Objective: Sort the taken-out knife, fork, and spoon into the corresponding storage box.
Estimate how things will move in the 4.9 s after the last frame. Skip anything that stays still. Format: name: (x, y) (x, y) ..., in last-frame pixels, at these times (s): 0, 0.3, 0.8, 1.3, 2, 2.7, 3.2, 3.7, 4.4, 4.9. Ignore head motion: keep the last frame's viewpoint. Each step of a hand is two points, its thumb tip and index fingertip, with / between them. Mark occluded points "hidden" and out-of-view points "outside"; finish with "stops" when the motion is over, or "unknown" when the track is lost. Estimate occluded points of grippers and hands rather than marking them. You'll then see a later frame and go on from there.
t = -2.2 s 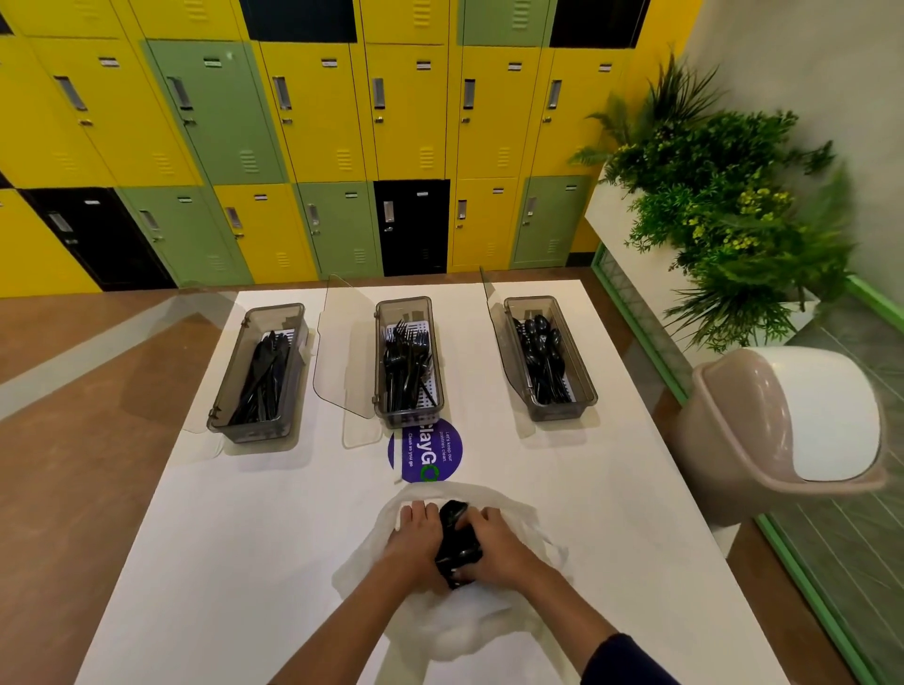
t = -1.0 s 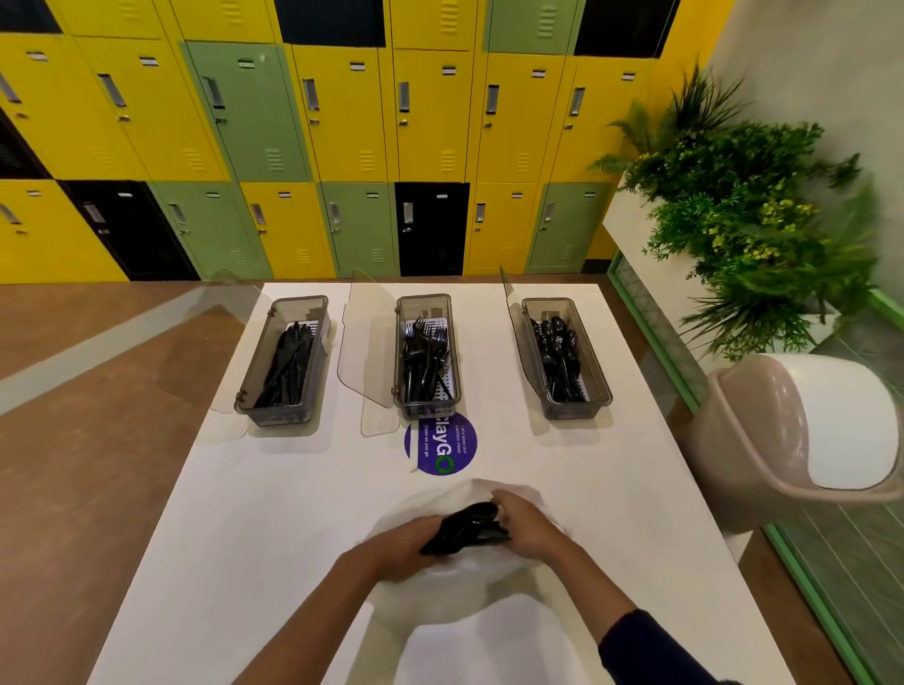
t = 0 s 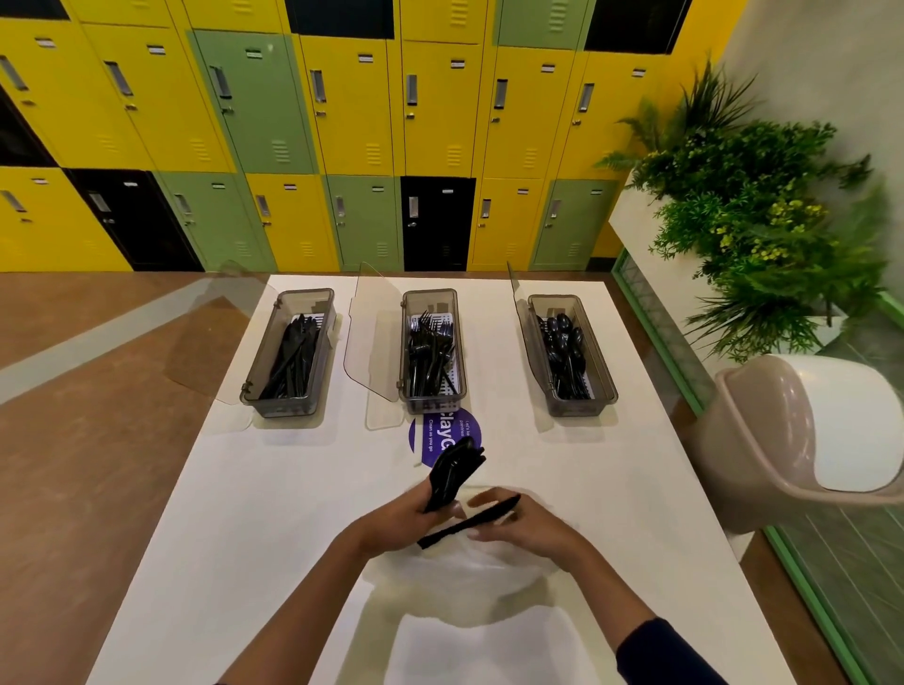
white plastic bag: (466, 558) (465, 580) (466, 569) (475, 586) stops
bunch of black plastic cutlery: (449, 477) (453, 500) (424, 440) (413, 445) (354, 444) (315, 436) (289, 422) (271, 420) (236, 409) (232, 419)
black plastic knife: hidden hidden (449, 407) (442, 418) (417, 423) (377, 413) (346, 400) (321, 407) (312, 333) (323, 342)
bunch of black plastic knives: hidden hidden hidden hidden hidden (333, 424) (313, 413) (298, 413) (285, 347) (292, 355)
left hand: (458, 507)/(468, 465) (464, 517)/(472, 475) (447, 423)/(448, 435) (444, 426)/(442, 442) (382, 428)/(387, 431) (328, 416)/(342, 415) (301, 405)/(313, 397) (282, 398)/(289, 386) (248, 389)/(264, 391) (242, 400)/(260, 401)
right hand: (463, 533)/(467, 506) (464, 508)/(469, 520) (472, 561)/(479, 523) (455, 388)/(446, 418) (369, 376)/(380, 391) (339, 370)/(338, 384) (313, 371)/(320, 380) (275, 379)/(285, 392) (281, 301)/(279, 308) (307, 311)/(310, 322)

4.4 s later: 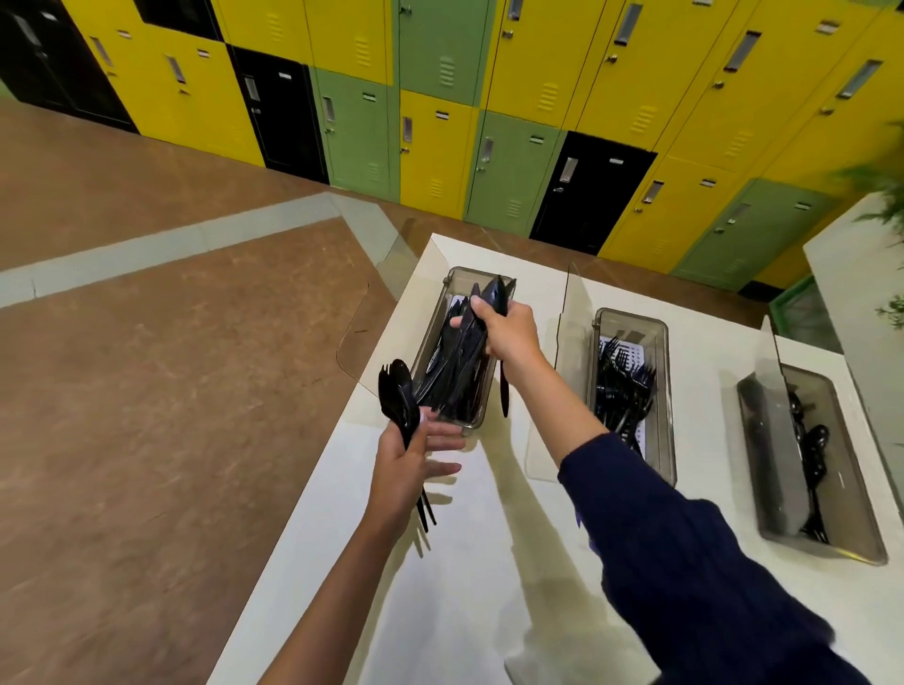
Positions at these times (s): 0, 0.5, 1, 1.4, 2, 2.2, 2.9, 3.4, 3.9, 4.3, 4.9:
bunch of black plastic cutlery: (407, 431) (397, 437) (432, 452) (499, 500) outside outside (833, 620) (791, 569) (776, 548) (721, 544) (650, 404)
black plastic spoon: hidden hidden (443, 417) (559, 409) (785, 615) (824, 639) outside (850, 468) outside hidden hidden
black plastic spoon: hidden hidden hidden hidden hidden hidden (865, 540) (833, 469) outside hidden hidden
left hand: (426, 410)/(441, 414) (414, 419)/(432, 423) (452, 425)/(476, 426) (525, 462)/(545, 476) (773, 608)/(770, 659) (845, 651)/outside (842, 578)/(846, 593) (780, 562)/(803, 543) (774, 543)/(773, 509) (700, 518)/(720, 513) (631, 399)/(621, 384)
right hand: (477, 298)/(472, 306) (491, 309)/(484, 319) (450, 347)/(439, 361) (557, 374)/(548, 381) (714, 530)/(723, 547) (757, 564)/(741, 551) (894, 490)/(845, 467) (836, 445)/(824, 435) (823, 471)/(806, 481) (716, 494)/(700, 484) (656, 377)/(665, 370)

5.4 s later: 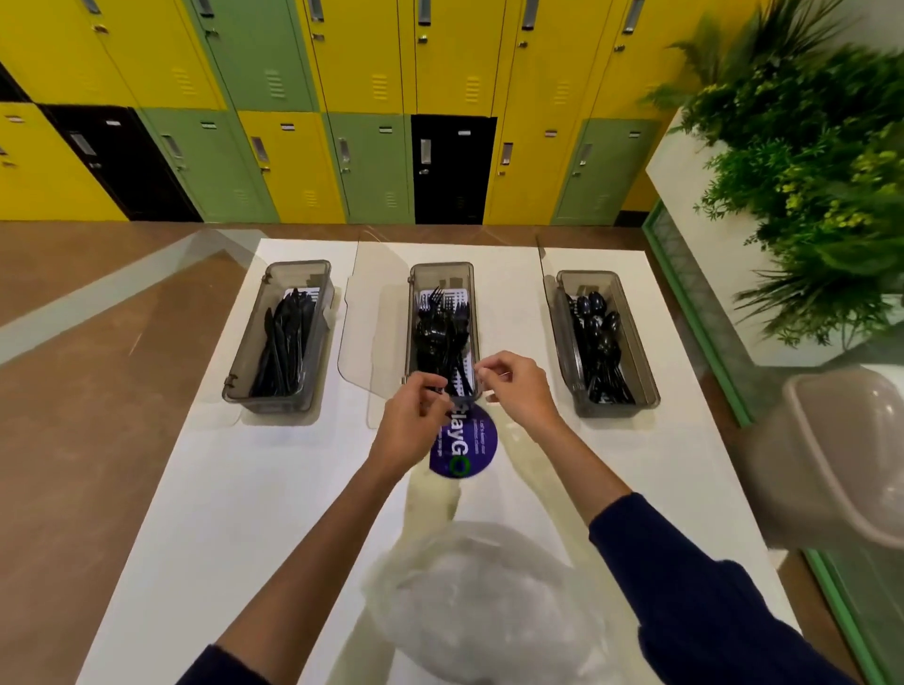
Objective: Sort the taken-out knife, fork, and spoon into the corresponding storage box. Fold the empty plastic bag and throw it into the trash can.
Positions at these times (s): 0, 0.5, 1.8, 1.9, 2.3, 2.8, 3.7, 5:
white plastic bag: (483, 603) (483, 603) (516, 520) (523, 516) (523, 526) (518, 557) (492, 526) (492, 515)
left hand: (444, 393)/(444, 383) (529, 545)/(523, 595) (566, 638)/(550, 567) (555, 671)/(546, 591) (465, 584)/(452, 599) (482, 485)/(487, 528) (490, 485)/(481, 440) (473, 588)/(468, 566)
right hand: (482, 372)/(476, 369) (546, 557)/(557, 554) (563, 585)/(555, 570) (568, 574)/(563, 561) (615, 596)/(607, 579) (629, 505)/(619, 502) (562, 512)/(536, 471) (557, 580)/(556, 595)

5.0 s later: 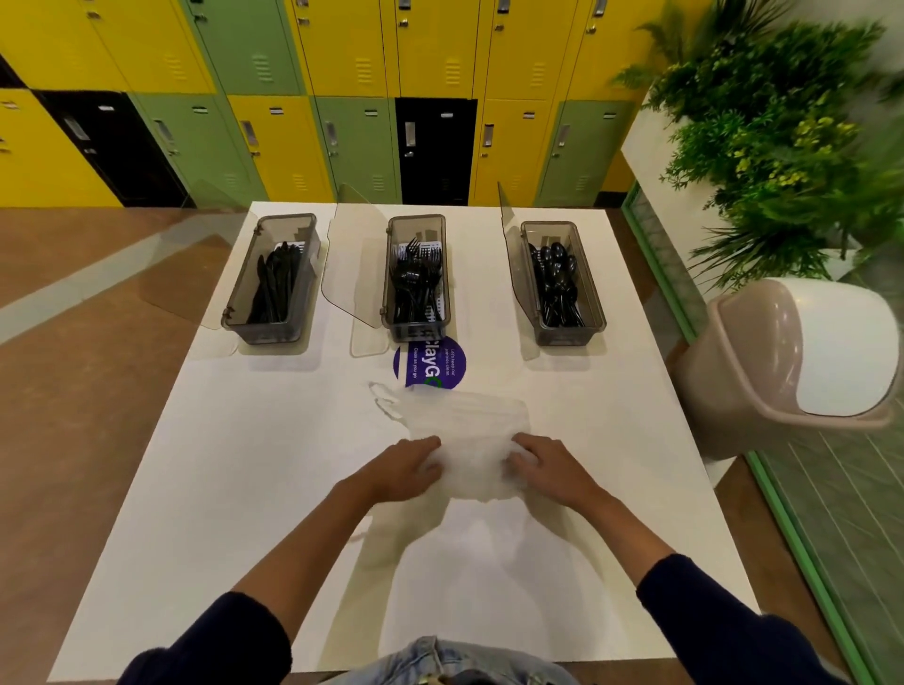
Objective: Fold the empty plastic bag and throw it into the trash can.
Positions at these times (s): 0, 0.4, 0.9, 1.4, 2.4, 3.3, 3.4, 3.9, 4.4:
white plastic bag: (466, 441) (459, 469) (474, 473) (489, 379) (468, 433) (473, 438) (474, 438) (475, 428) (469, 441)
left hand: (438, 465)/(436, 454) (424, 444)/(408, 429) (436, 424)/(422, 424) (475, 378)/(439, 326) (460, 437)/(444, 450) (446, 443)/(455, 409) (450, 469)/(467, 434) (435, 453)/(447, 447) (441, 422)/(441, 416)
right hand: (508, 455)/(507, 467) (495, 438)/(517, 443) (456, 436)/(477, 397) (492, 361)/(494, 347) (483, 436)/(495, 446) (506, 443)/(502, 417) (510, 440)/(500, 428) (476, 475)/(497, 421) (485, 420)/(500, 431)

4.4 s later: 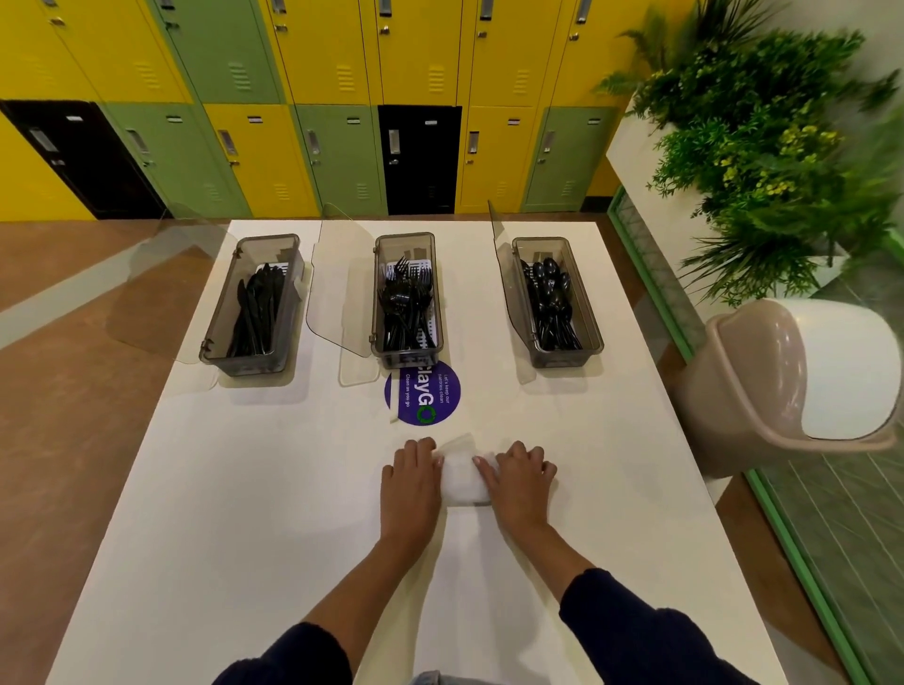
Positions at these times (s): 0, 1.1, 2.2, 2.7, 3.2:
white plastic bag: (466, 475) (469, 467) (900, 418) (799, 411) hidden
white trash can swing lid: (846, 367) (846, 367) (846, 367) (815, 340) (807, 326)
left hand: (437, 457)/(436, 449) (458, 463)/(453, 465) (753, 408)/(717, 411) (756, 413)/(737, 420) (762, 413)/(746, 422)
right hand: (482, 451)/(497, 460) (477, 443)/(496, 448) outside (790, 399)/(797, 388) (796, 410)/(797, 391)

